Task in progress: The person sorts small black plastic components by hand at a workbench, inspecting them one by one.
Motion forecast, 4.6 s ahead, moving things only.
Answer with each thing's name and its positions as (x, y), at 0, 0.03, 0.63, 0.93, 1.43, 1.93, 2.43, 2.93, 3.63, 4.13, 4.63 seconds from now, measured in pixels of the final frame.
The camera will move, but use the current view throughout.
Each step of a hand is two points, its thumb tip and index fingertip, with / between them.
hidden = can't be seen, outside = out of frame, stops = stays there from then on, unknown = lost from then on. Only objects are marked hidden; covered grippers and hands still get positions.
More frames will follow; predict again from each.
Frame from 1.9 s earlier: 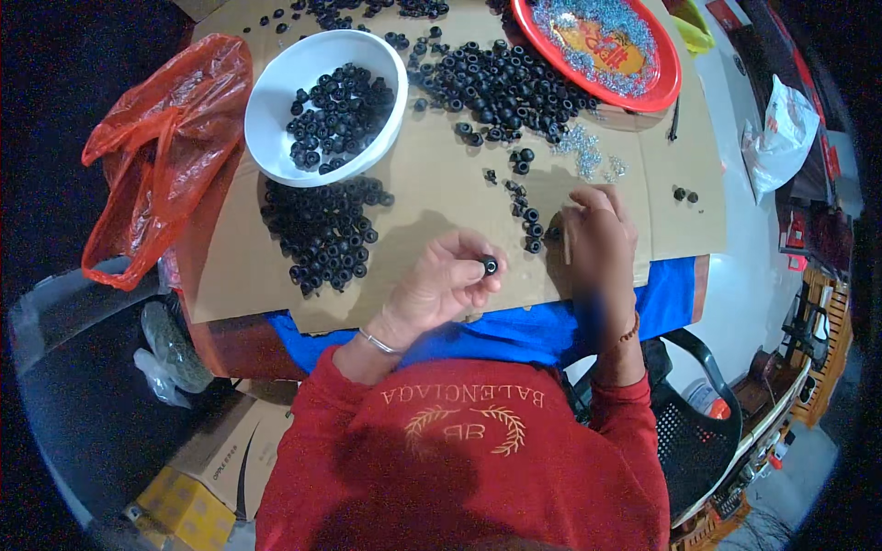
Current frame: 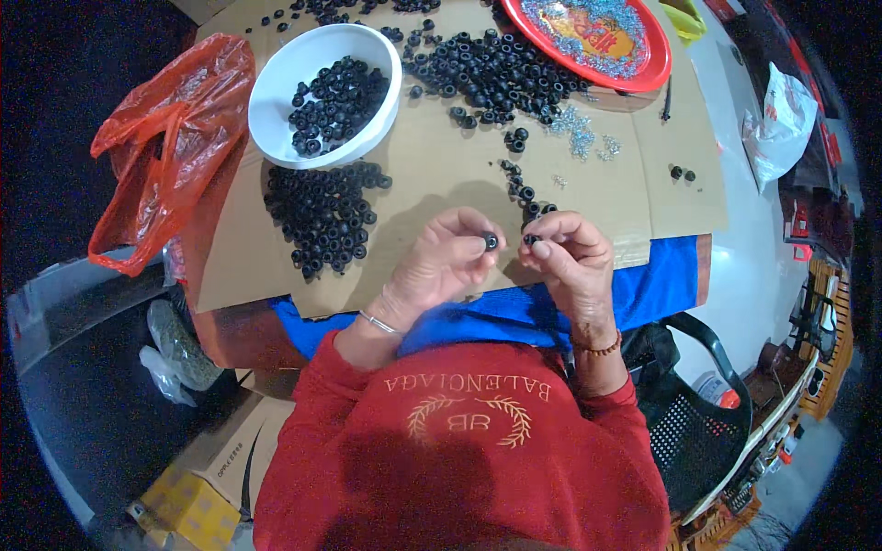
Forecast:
black plastic ring component: (489, 241) (491, 242) (492, 247) (495, 248) (503, 283) (451, 210) (388, 129) hidden hidden hidden hidden
small black plastic insert: (531, 240) (531, 241) (504, 250) (503, 251) hidden hidden hidden hidden hidden hidden hidden
left hand: (473, 243)/(480, 227) (474, 242)/(482, 227) (478, 243)/(488, 233) (481, 245)/(489, 234) (490, 280)/(499, 237) (499, 273)/(502, 274) (461, 216)/(500, 234) (455, 207)/(495, 223) (478, 212)/(505, 228) (488, 214)/(508, 226) (472, 220)/(484, 219)
right hand: (536, 251)/(536, 233) (536, 251)/(536, 235) (514, 255)/(519, 246) (513, 256)/(517, 246) (512, 298)/(494, 264) (509, 288)/(511, 269) (388, 149)/(376, 116) (324, 128)/(317, 101) (474, 162)/(474, 145) (346, 91)/(337, 78) (574, 196)/(574, 183)

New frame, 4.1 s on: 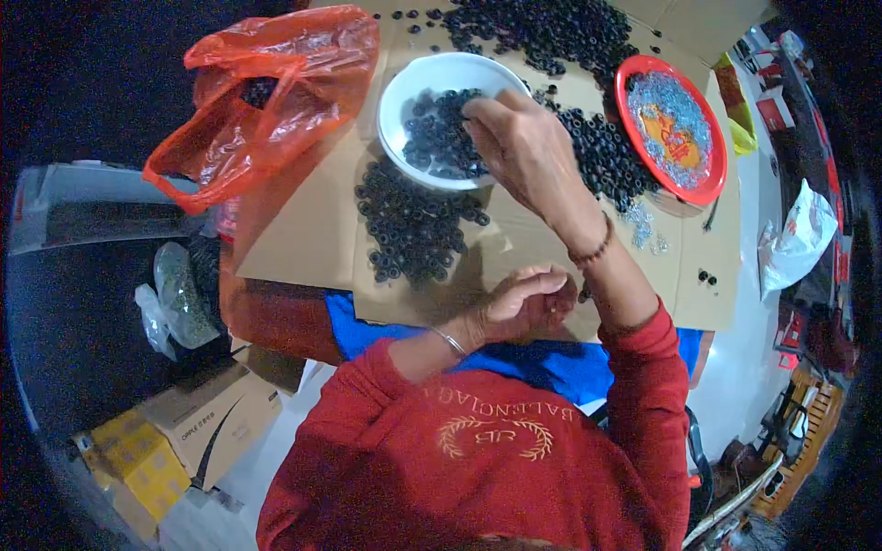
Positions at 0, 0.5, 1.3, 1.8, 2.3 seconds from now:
left hand: (556, 273)/(568, 288) (546, 276)/(554, 278) (540, 271)/(534, 258) (533, 259)/(529, 246) (536, 260)/(534, 250)
right hand: (483, 127)/(479, 111) (623, 276)/(626, 266) (596, 252)/(601, 242) (594, 253)/(595, 241) (609, 278)/(614, 271)

